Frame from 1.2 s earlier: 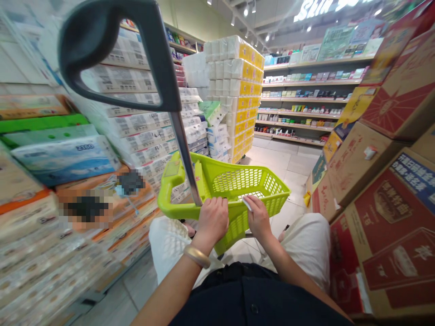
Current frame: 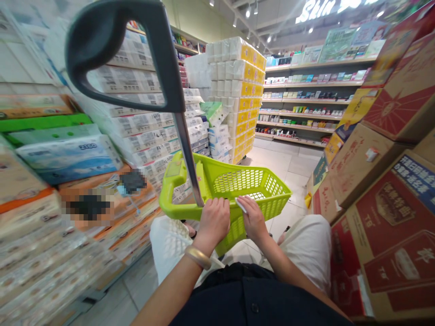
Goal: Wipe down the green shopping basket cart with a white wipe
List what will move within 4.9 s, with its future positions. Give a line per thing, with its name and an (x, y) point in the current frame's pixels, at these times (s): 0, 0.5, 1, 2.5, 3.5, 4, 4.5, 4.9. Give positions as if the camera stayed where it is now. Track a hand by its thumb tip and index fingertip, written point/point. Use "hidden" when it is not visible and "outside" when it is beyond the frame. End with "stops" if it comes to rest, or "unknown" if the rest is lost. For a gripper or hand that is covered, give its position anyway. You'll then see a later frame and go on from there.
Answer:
white wipe: (241, 205) (247, 203) (244, 204) (240, 202) (240, 206) (238, 215) (240, 213) (234, 203)

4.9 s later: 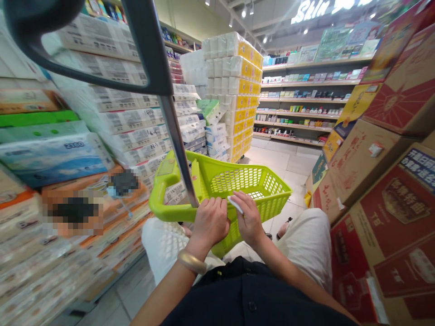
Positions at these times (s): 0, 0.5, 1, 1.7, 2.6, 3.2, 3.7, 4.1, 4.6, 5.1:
white wipe: (235, 204) (230, 207) (234, 207) (254, 204) (251, 204) (240, 205) stops
left hand: (224, 216)/(225, 209) (217, 212)/(216, 210) (229, 214)/(229, 199) (230, 221)/(231, 202) stops
right hand: (240, 209)/(230, 197) (238, 212)/(227, 201) (240, 214)/(230, 202) (257, 209)/(248, 198) (254, 210)/(245, 198) (247, 212)/(237, 200) (243, 212)/(232, 200) (242, 212)/(232, 200) (242, 212)/(233, 201) (245, 212)/(236, 201)

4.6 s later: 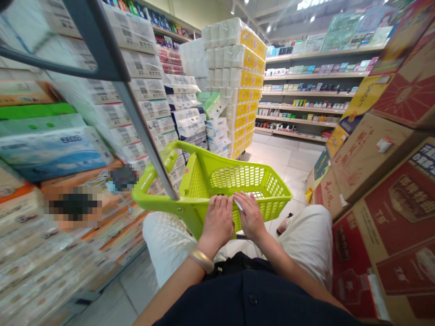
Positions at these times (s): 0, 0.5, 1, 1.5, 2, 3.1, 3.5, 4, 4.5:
white wipe: (237, 204) (240, 202) (248, 200) (255, 199) (258, 199) (236, 203) (238, 204) (240, 201) (247, 200)
right hand: (243, 208)/(233, 197) (245, 208)/(236, 197) (252, 206)/(243, 195) (258, 205)/(250, 193) (259, 204)/(251, 193) (242, 210)/(231, 196) (244, 210)/(234, 197) (245, 209)/(235, 196) (252, 207)/(242, 195)

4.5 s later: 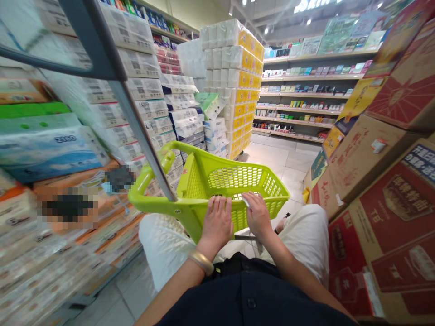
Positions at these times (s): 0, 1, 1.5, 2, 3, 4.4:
white wipe: (245, 201) (250, 200) (245, 201) (241, 202) (252, 198) (261, 201)
right hand: (250, 208)/(240, 195) (253, 205)/(243, 195) (249, 207)/(239, 196) (248, 209)/(236, 197) (255, 204)/(247, 195) (263, 206)/(256, 194)

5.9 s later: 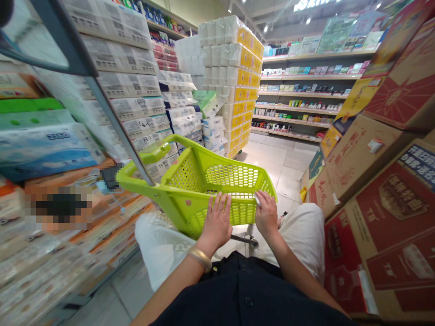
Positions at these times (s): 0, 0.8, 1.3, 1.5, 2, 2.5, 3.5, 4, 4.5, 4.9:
green shopping basket cart: (205, 181) (206, 182) (207, 182) (206, 182) (206, 183) (207, 183) (209, 185) (219, 182) (225, 177) (228, 177)
white wipe: (258, 200) (243, 202) (246, 202) (257, 200) (251, 201) (248, 203) (235, 205) (264, 203) (257, 205) (249, 211)
left hand: (228, 223)/(231, 196) (227, 223)/(231, 197) (228, 223)/(231, 197) (228, 222)/(231, 197) (228, 223)/(231, 197) (228, 223)/(231, 197) (232, 226)/(235, 201) (236, 221)/(242, 197) (226, 211)/(235, 192) (217, 205)/(224, 185)
right hand: (259, 205)/(252, 192) (248, 207)/(238, 195) (249, 208)/(240, 196) (258, 207)/(252, 194) (255, 207)/(246, 194) (251, 208)/(244, 194) (241, 209)/(232, 197) (265, 206)/(260, 196) (261, 211)/(253, 197) (257, 218)/(244, 202)

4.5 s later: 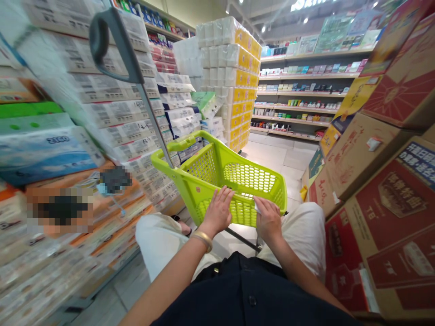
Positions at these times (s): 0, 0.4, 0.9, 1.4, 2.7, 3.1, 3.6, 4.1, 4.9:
green shopping basket cart: (224, 177) (228, 177) (225, 178) (230, 174) (235, 177) (233, 178) (230, 178) (231, 177) (236, 174)
white wipe: (257, 206) (249, 212) (249, 213) (241, 209) (243, 212) (234, 215) (244, 211) (247, 208) (255, 206)
left hand: (226, 212)/(234, 192) (217, 206)/(223, 186) (213, 203)/(218, 182) (220, 198)/(220, 178) (233, 216)/(231, 206) (232, 215)/(230, 205) (232, 215)/(230, 205) (230, 213)/(229, 205) (234, 210)/(232, 202)
right hand: (261, 211)/(252, 197) (257, 218)/(243, 203) (256, 218)/(244, 204) (247, 213)/(236, 198) (249, 218)/(238, 207) (244, 219)/(231, 210) (251, 217)/(241, 206) (251, 214)/(241, 204) (261, 212)/(251, 201)

